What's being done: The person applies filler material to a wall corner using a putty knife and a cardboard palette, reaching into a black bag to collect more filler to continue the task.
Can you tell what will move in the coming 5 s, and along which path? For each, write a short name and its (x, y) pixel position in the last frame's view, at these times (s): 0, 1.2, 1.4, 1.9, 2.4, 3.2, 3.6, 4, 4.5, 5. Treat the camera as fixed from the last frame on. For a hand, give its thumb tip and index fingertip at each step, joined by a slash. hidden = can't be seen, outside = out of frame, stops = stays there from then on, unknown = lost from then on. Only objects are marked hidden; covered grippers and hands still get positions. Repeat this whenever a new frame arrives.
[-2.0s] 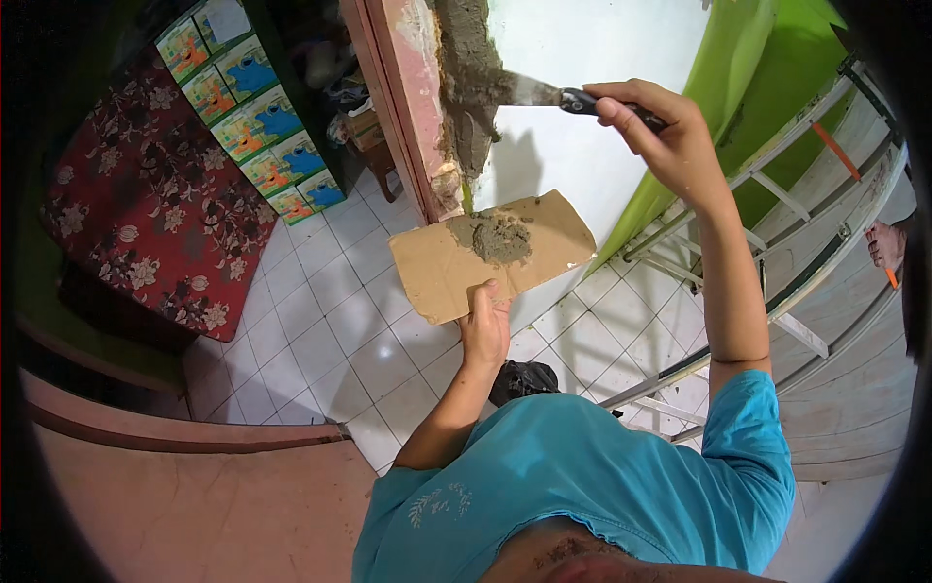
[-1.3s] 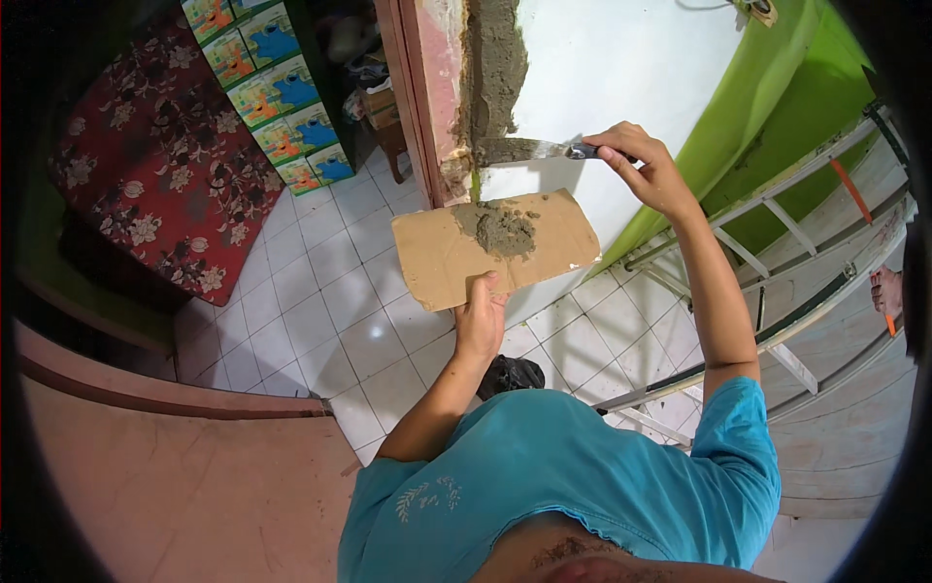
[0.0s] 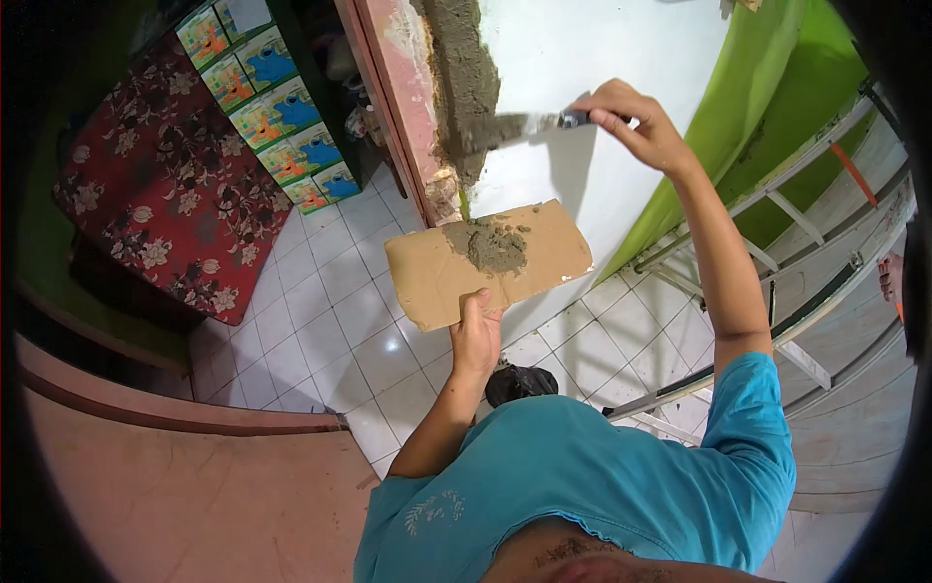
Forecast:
putty knife with black handle: (548, 122) (578, 180) (547, 181) (535, 145) (564, 75) (561, 125) (565, 212) (574, 213) (544, 187) (549, 170)
left hand: (483, 293)/(468, 262) (488, 290)/(495, 282) (487, 289)/(498, 282) (492, 289)/(501, 281) (488, 288)/(500, 278) (489, 290)/(491, 272) (487, 293)/(483, 274) (487, 294)/(490, 285) (494, 293)/(490, 276) (489, 288)/(497, 280)
right hand: (593, 116)/(578, 107) (632, 199)/(622, 173) (604, 198)/(589, 174) (595, 154)/(584, 134) (636, 92)/(621, 68) (626, 153)/(609, 129) (627, 231)/(612, 208) (622, 237)/(613, 210) (597, 204)/(592, 181) (595, 176)/(589, 163)

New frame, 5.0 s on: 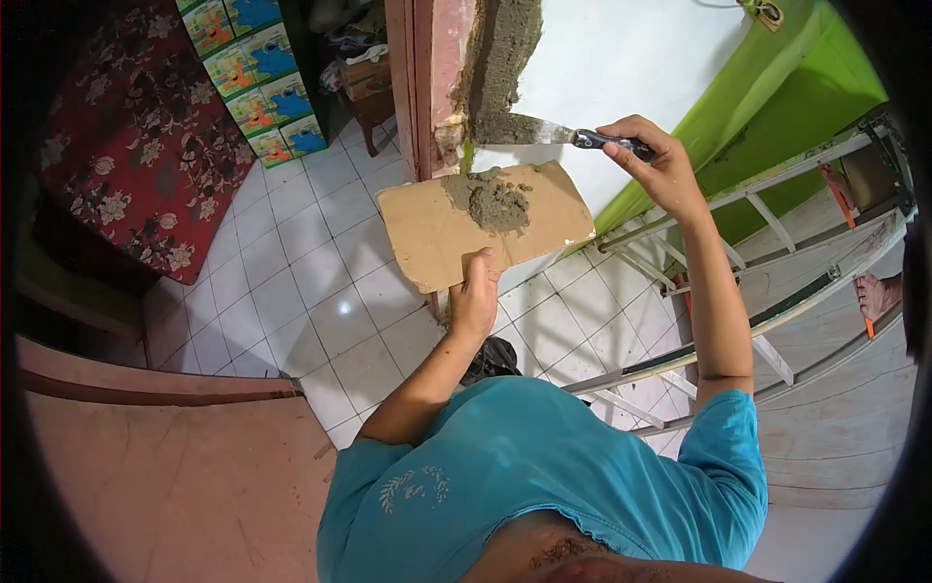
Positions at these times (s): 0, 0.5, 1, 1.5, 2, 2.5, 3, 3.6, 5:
putty knife with black handle: (562, 136) (577, 124) (563, 132) (571, 119) (556, 141) (556, 157) (592, 108) (597, 109) (597, 137)
left hand: (481, 250)/(490, 241) (482, 248)/(489, 239) (481, 249)/(491, 247) (481, 249)/(493, 239) (482, 251)/(492, 244) (483, 251)/(490, 242) (482, 249)/(483, 232) (482, 252)/(472, 225) (484, 254)/(468, 221)
right hand: (608, 148)/(603, 136) (617, 138)/(611, 125) (611, 142)/(606, 128) (611, 145)/(608, 127) (598, 175)/(602, 154) (605, 181)/(604, 160) (639, 131)/(635, 109) (649, 133)/(641, 112) (650, 151)/(643, 132)

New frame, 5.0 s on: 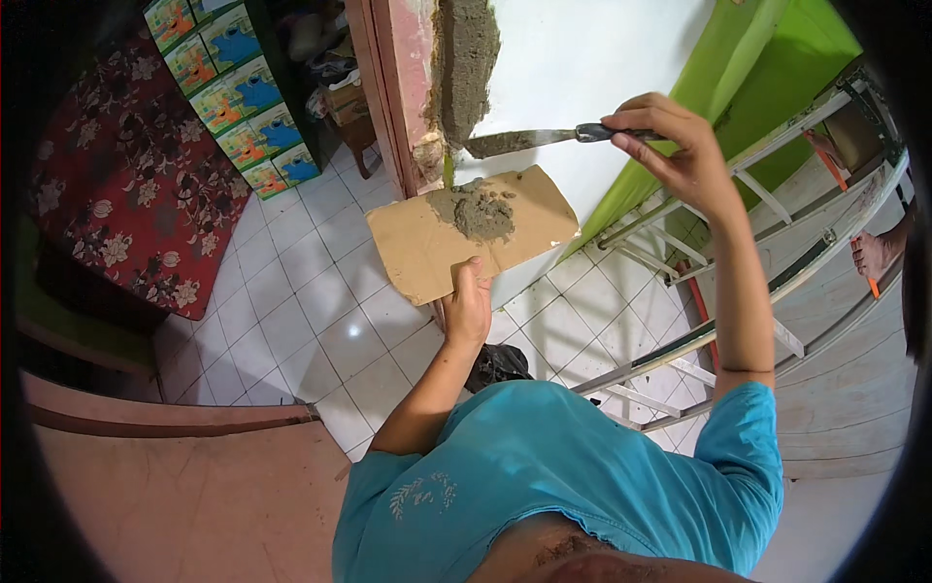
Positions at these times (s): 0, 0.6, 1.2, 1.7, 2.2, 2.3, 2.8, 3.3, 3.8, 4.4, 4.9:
putty knife with black handle: (565, 136) (536, 105) (543, 72) (531, 107) (529, 109) (529, 108) (534, 94) (527, 107) (546, 59) (564, 28) (526, 5)
right hand: (619, 141)/(609, 123) (574, 111)/(566, 102) (583, 85)/(573, 72) (576, 101)/(566, 90) (572, 103)/(563, 91) (573, 104)/(564, 92) (575, 100)/(565, 87) (572, 104)/(562, 92) (593, 58)/(582, 47) (612, 47)/(601, 34) (557, 76)/(574, 17)

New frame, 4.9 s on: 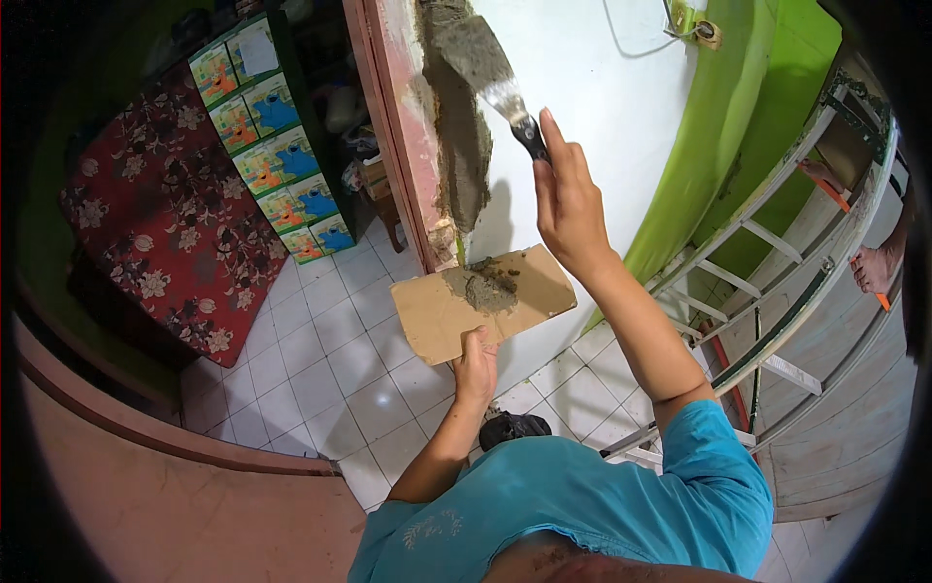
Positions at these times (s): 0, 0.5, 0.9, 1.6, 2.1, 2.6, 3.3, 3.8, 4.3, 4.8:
putty knife with black handle: (508, 105) (507, 110) (519, 161) (556, 200) (542, 206) (504, 257) (516, 175) (516, 178) (526, 203) (530, 186)
left hand: (479, 328)/(474, 306) (479, 329)/(476, 309) (480, 328)/(471, 304) (488, 327)/(478, 304) (492, 328)/(500, 334) (499, 331)/(506, 343) (502, 332)/(509, 341) (501, 335)/(509, 339) (497, 333)/(506, 341) (490, 332)/(501, 330)
right hand: (540, 165)/(547, 112) (526, 173)/(525, 124) (540, 213)/(534, 170) (580, 243)/(573, 205) (579, 254)/(571, 215) (541, 294)/(521, 260) (561, 220)/(537, 180) (566, 204)/(540, 173) (579, 217)/(553, 191) (577, 204)/(555, 178)

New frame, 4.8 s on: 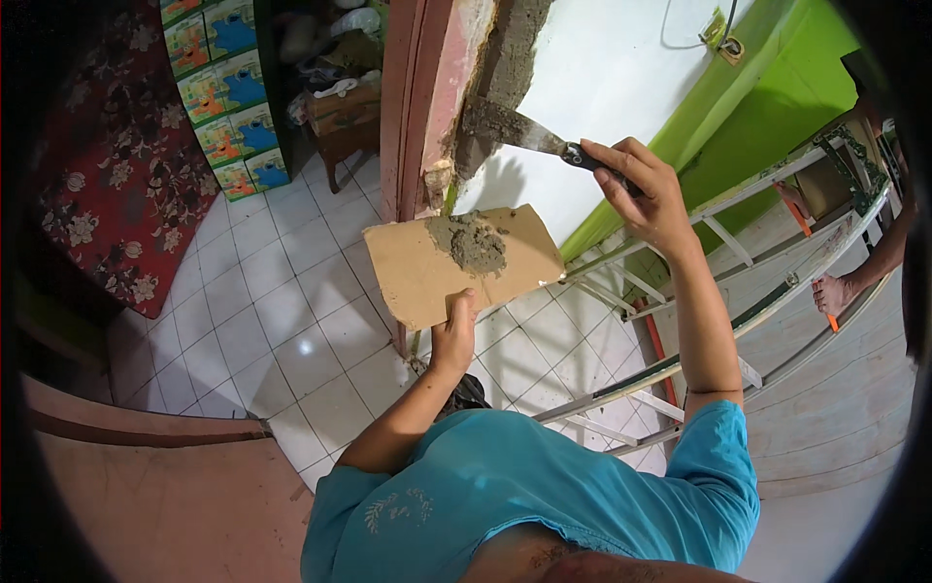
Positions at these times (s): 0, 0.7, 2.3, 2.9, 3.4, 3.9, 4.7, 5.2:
putty knife with black handle: (553, 144) (602, 50) (636, 9) outside (620, 3) outside (609, 53) (627, 36)
left hand: (462, 293)/(473, 292) (460, 292)/(469, 289) (464, 294)/(457, 277) (462, 295)/(462, 283) (457, 291)/(467, 287) (461, 297)/(461, 290) (468, 298)/(461, 286) (458, 289)/(465, 279)
right hand: (600, 174)/(586, 143) (649, 93)/(639, 57) (697, 54)/(679, 12) (723, 27)/(711, 3) (671, 51)/(656, 23) (696, 51)/(688, 20) (660, 105)/(655, 71) (660, 90)/(652, 62)

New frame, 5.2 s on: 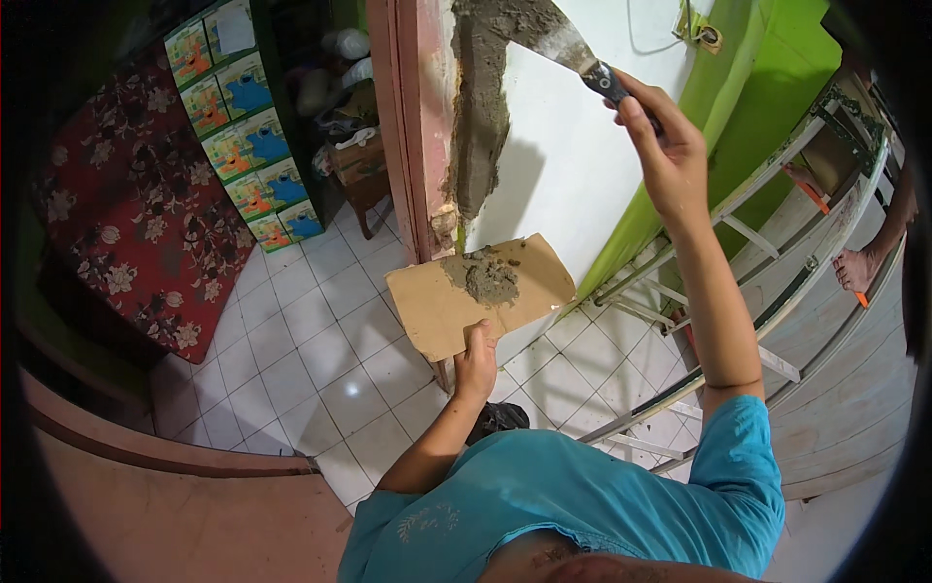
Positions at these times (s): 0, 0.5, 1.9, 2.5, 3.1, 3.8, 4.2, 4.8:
putty knife with black handle: (580, 60) (538, 78) (577, 271) (570, 295) (551, 286) (561, 272) (587, 157) (585, 5)
left hand: (479, 321)/(486, 312) (479, 326)/(463, 299) (476, 326)/(467, 303) (474, 328)/(473, 315) (472, 330)/(465, 306) (471, 328)/(461, 302) stops
right hand: (620, 105)/(610, 79) (576, 112)/(564, 96) (612, 290)/(607, 277) (605, 308)/(602, 297) (585, 289)/(578, 280) (594, 289)/(589, 269) (625, 185)/(618, 167) (636, 21)/(629, 45)

